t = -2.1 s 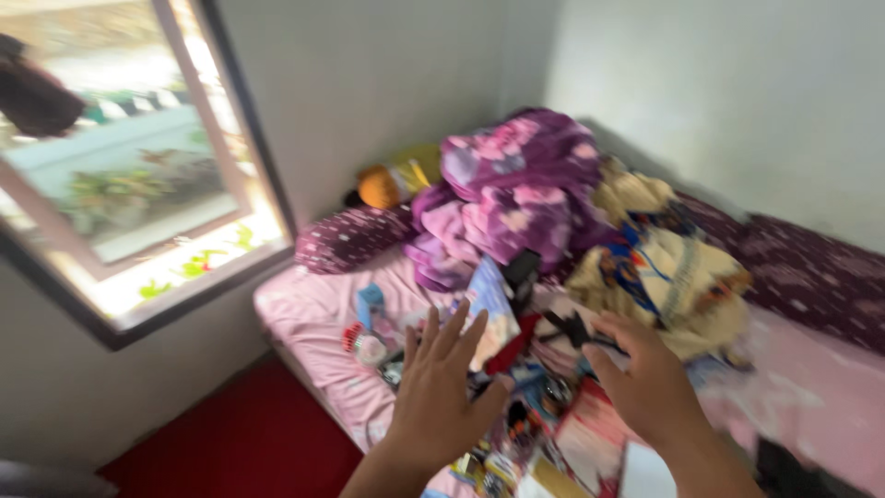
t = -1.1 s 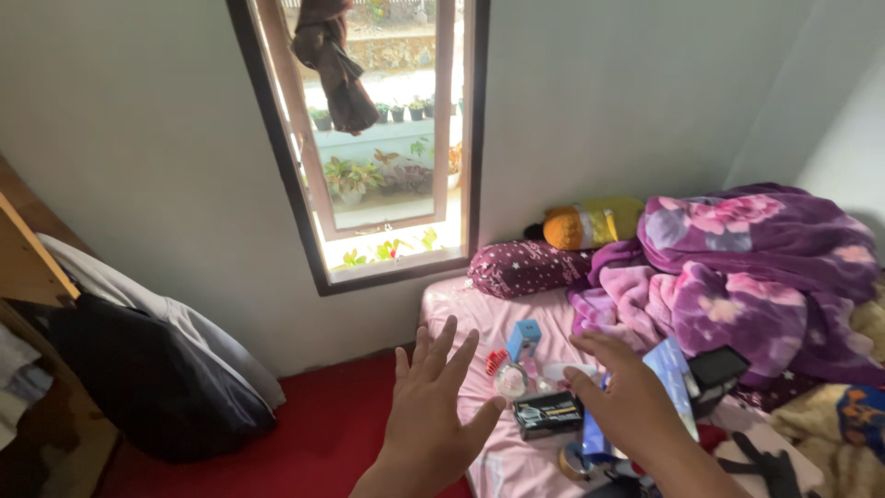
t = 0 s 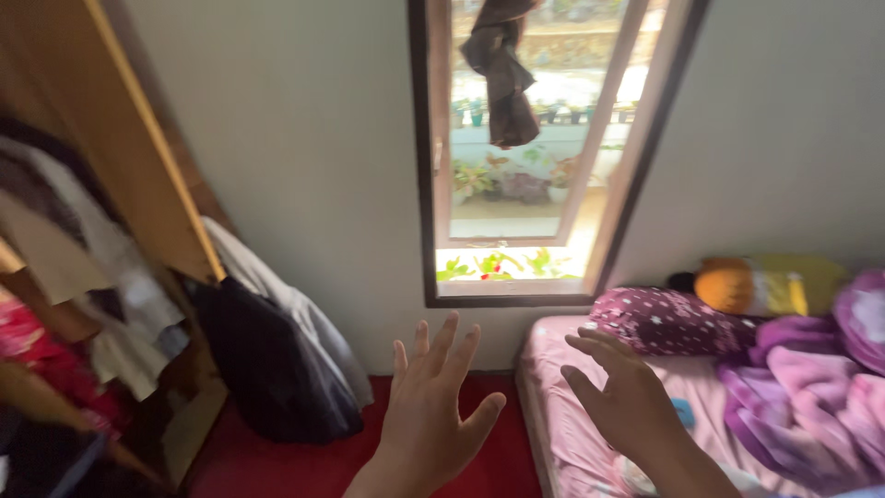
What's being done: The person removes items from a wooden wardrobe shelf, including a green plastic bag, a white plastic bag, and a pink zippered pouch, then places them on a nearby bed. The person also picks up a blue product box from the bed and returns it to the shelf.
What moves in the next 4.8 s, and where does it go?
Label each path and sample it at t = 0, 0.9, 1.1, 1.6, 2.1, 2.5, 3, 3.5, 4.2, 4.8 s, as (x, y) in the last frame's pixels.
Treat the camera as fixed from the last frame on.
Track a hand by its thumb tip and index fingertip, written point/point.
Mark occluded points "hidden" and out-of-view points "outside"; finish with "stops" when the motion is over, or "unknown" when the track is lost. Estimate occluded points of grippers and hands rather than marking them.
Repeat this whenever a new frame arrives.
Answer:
left hand: (497, 400)/(469, 328) (366, 332)/(318, 285) (299, 326)/(245, 281) (117, 325)/(45, 278) (19, 321)/outside outside outside outside outside outside
right hand: (563, 374)/(570, 335) (409, 285)/(401, 257) (347, 276)/(341, 248) (176, 279)/(173, 252) (78, 279)/(65, 251) (7, 260)/outside outside outside outside outside

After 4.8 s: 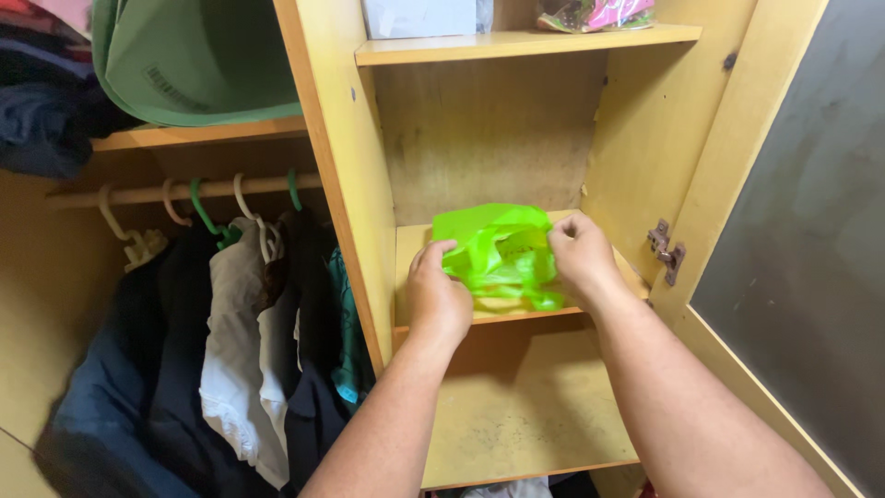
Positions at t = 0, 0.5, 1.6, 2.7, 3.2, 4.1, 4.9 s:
green plastic bag: (498, 255) (515, 214) (501, 144) (500, 110) (504, 119) (499, 175) (506, 177)
white plastic bag with red warning symbols: (426, 18) (426, 18) (426, 18) (426, 18) outside outside outside
left hand: (445, 279)/(451, 238) (456, 265)/(469, 207) (460, 158)/(444, 155) (447, 142)/(447, 145) (452, 122)/(440, 121) (438, 171)/(435, 173) (434, 182)/(429, 185)
right hand: (550, 230)/(550, 235) (588, 180)/(584, 188) (558, 49)/(568, 29) outside outside (477, 26)/outside outside

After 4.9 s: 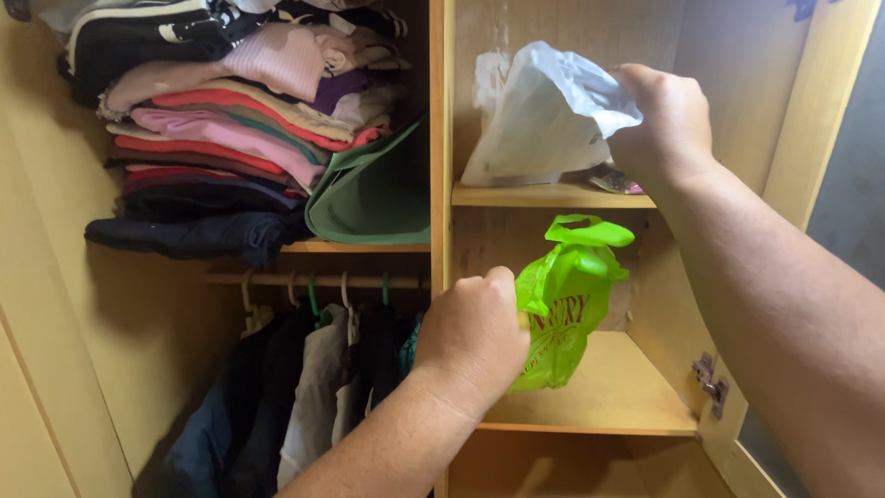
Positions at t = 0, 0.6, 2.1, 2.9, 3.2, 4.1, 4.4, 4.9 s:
green plastic bag: (563, 307) (562, 317) (562, 467) outside outside outside outside hidden
white plastic bag with red warning symbols: (564, 108) (608, 192) (691, 431) outside outside outside hidden hidden
left hand: (509, 307)/(504, 308) (508, 311)/(504, 309) (504, 457)/(485, 436) outside outside outside outside unknown
right hand: (614, 123)/(609, 83) (648, 204)/(656, 177) (727, 448)/(715, 410) outside outside outside unknown

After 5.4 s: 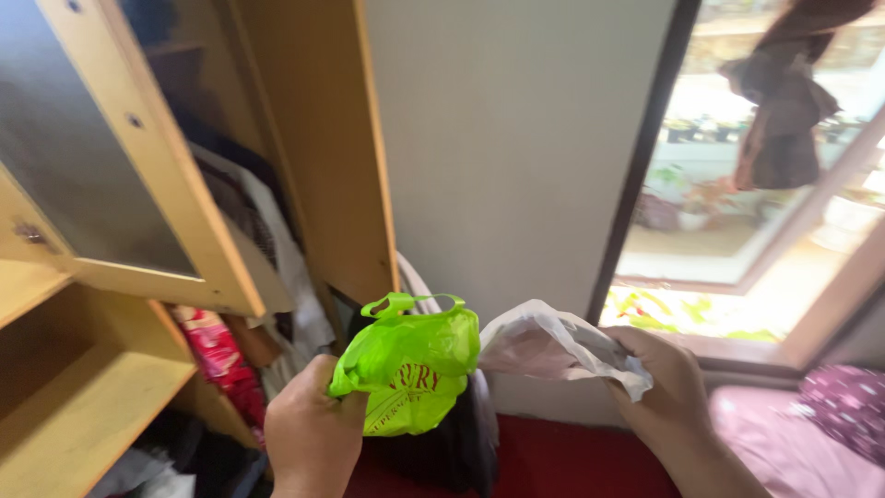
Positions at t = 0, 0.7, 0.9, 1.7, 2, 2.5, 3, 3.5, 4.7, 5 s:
green plastic bag: (408, 367) (620, 426) (738, 480) outside outside outside hidden hidden hidden hidden
white plastic bag with red warning symbols: (553, 346) (818, 484) outside outside outside hidden hidden hidden hidden hidden
left hand: (363, 376)/(342, 380) (577, 416)/(550, 417) (688, 470)/(650, 460) outside outside outside unknown
right hand: (596, 368)/(595, 339) outside outside outside unknown

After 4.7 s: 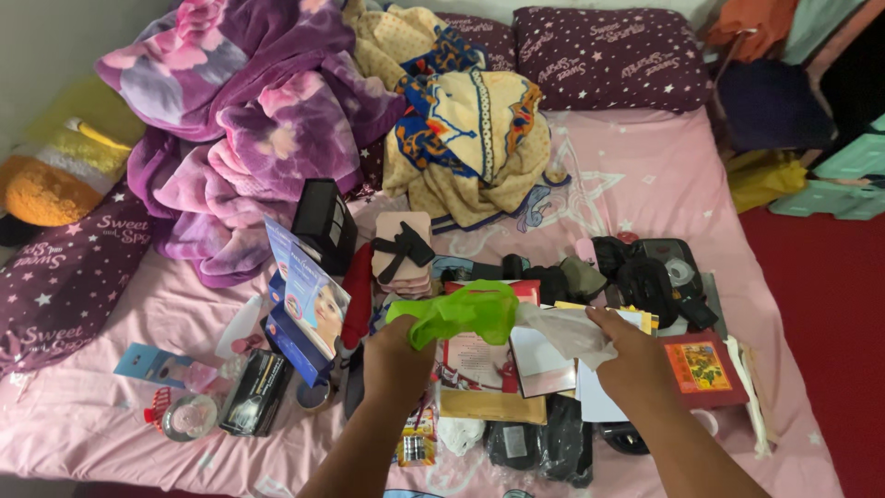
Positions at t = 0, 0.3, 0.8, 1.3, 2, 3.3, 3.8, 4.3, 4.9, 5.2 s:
green plastic bag: (456, 314) (477, 308) (480, 318) (477, 343) (476, 354) (473, 354) stops
white plastic bag with red warning symbols: (564, 331) (571, 325) (556, 337) (556, 348) (551, 351) (546, 348) (533, 340) stops
left hand: (430, 330)/(424, 329) (462, 330)/(461, 316) (476, 344)/(471, 326) (477, 375)/(473, 354) (480, 402)/(476, 374) (480, 386)/(472, 354) (497, 385)/(476, 349) (461, 419)/(431, 371) outside/(43, 477) outside
right hand: (607, 358)/(593, 310) (612, 343)/(600, 299) (592, 343)/(579, 305) (586, 374)/(569, 345) (579, 388)/(558, 362) (570, 373)/(565, 339) (572, 362)/(569, 335) (557, 334)/(554, 303) (406, 370)/(403, 314) (196, 484)/(201, 392)

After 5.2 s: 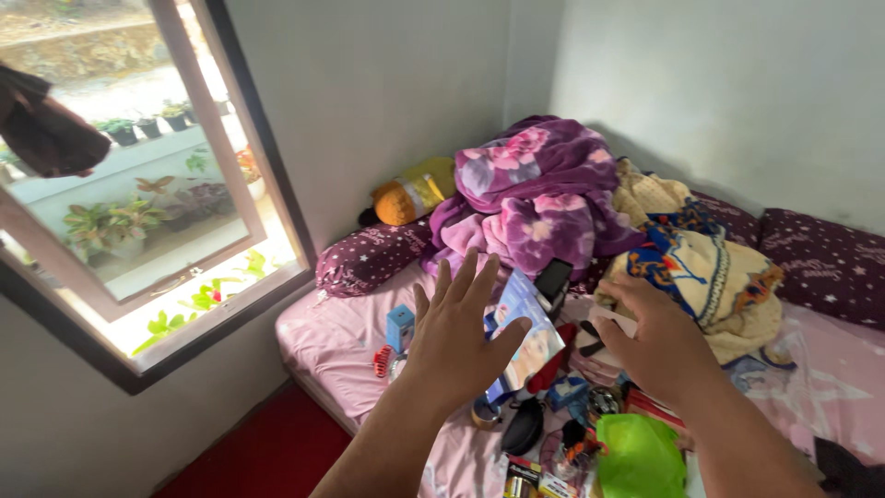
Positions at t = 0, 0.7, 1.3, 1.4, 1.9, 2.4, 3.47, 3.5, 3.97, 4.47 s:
left hand: (525, 326)/(489, 254) (455, 272)/(406, 216) (376, 288)/(306, 241) (349, 299)/(272, 253) (107, 376)/outside outside outside outside unknown
right hand: (596, 319)/(605, 286) (501, 252)/(500, 214) (407, 258)/(393, 219) (382, 263)/(368, 223) (177, 307)/(161, 261) (5, 372)/outside outside outside outside unknown

